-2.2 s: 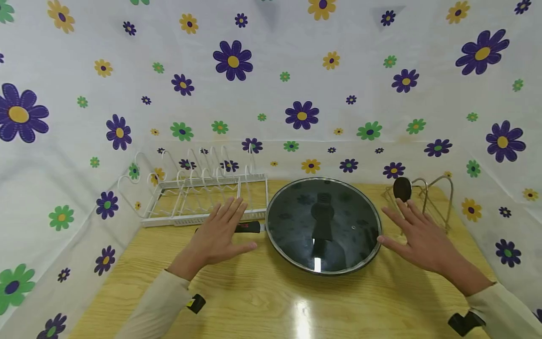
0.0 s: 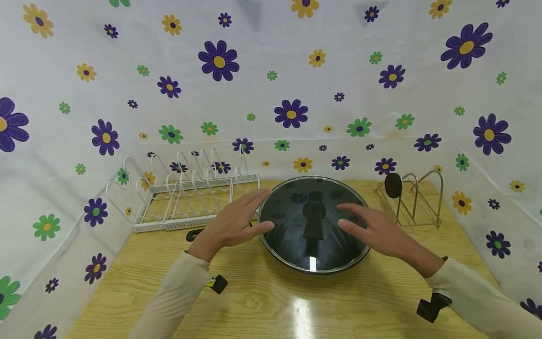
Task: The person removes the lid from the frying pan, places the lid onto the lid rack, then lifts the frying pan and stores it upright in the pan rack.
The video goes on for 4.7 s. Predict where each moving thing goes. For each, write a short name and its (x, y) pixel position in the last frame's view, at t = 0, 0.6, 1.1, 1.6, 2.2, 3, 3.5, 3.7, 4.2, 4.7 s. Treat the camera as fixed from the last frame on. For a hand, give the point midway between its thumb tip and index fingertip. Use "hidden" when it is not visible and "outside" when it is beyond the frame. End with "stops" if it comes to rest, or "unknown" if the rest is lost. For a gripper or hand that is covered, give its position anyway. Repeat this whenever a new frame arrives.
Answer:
glass lid with black handle: (315, 221) (315, 221) (315, 221) (315, 221) (315, 220) (316, 219) (315, 219) (315, 218) (317, 214) (326, 208)
left hand: (263, 204) (270, 201) (276, 199) (281, 195) (288, 190) unknown
right hand: (327, 212) (319, 205) (313, 205) (304, 203) (298, 205) (297, 203) (294, 205) (294, 206) (293, 209) (298, 209)

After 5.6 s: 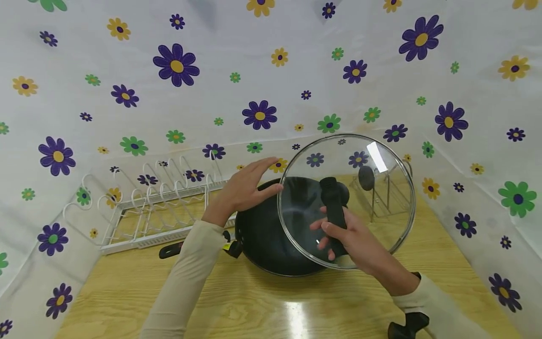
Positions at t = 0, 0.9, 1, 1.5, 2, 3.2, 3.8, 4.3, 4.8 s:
glass lid with black handle: (344, 200) (389, 189) (395, 189) (422, 188) (437, 188) (468, 163) (471, 142) (461, 133) (447, 133)
left hand: (272, 172) (289, 169) (293, 169) (311, 166) (332, 158) (355, 166) (357, 170) stops
right hand: (310, 212) (347, 206) (351, 206) (375, 206) (387, 207) (403, 192) (402, 179) (396, 169) (388, 168)

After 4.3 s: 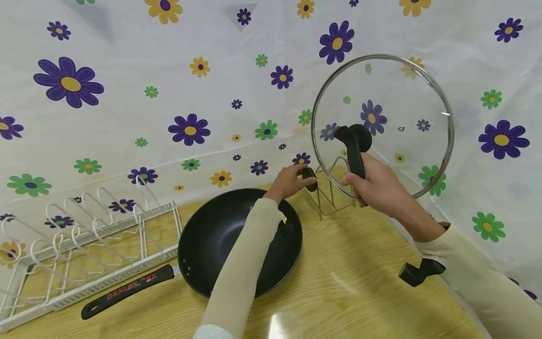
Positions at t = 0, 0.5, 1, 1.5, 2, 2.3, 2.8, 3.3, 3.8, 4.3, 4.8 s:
glass lid with black handle: (379, 132) (369, 132) (362, 135) (357, 137) (355, 139) (352, 142) (346, 146) (342, 149) (342, 152) (341, 155) (341, 157)
right hand: (331, 172) (325, 171) (321, 172) (318, 172) (317, 173) (315, 175) (311, 178) (309, 178) stops

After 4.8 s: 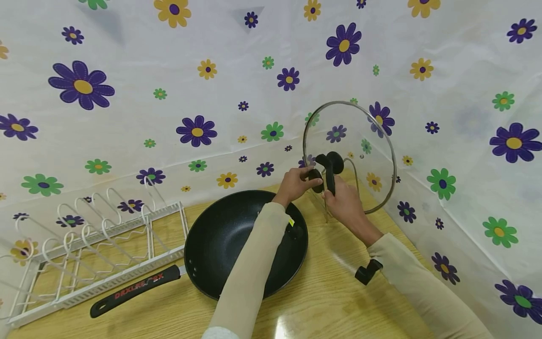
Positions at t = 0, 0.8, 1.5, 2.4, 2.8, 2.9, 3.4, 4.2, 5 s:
glass lid with black handle: (347, 159) (345, 162) (342, 162) (339, 162) (337, 162) stops
left hand: (307, 173) (306, 173) (306, 174) (307, 176) (308, 176) (307, 176) (307, 177) (307, 177) (291, 175)
right hand: (314, 184) (313, 186) (311, 189) (310, 190) (309, 190) (308, 190) (306, 189) stops

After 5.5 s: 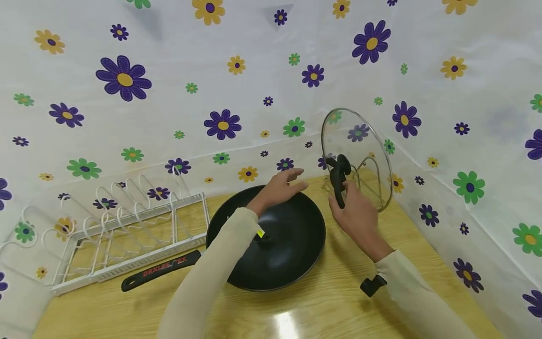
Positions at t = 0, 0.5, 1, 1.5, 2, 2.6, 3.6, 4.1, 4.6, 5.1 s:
left hand: (295, 177) (269, 189) (223, 211) (191, 231) (186, 243) (188, 254) (188, 257) (189, 263) (191, 271) (195, 278)
right hand: (324, 188) (317, 189) (307, 189) (299, 189) (296, 193) (295, 194) (296, 197) (292, 194) (286, 192) (280, 189)

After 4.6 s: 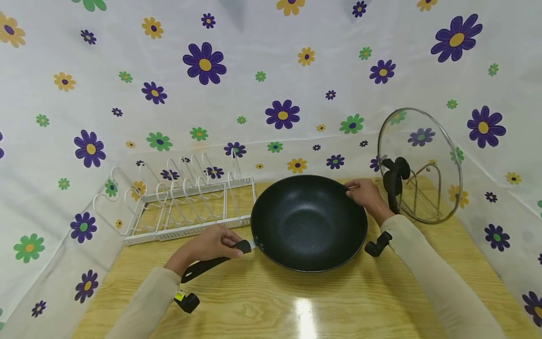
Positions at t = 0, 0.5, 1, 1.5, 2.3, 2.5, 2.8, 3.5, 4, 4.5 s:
left hand: (237, 245) (241, 252) (249, 262) (262, 268) (280, 276) (283, 277) (289, 272) (296, 270) stops
right hand: (333, 187) (327, 184) (320, 180) (312, 175) (302, 174) (303, 170) (304, 163) (319, 194) (325, 233) (325, 263)

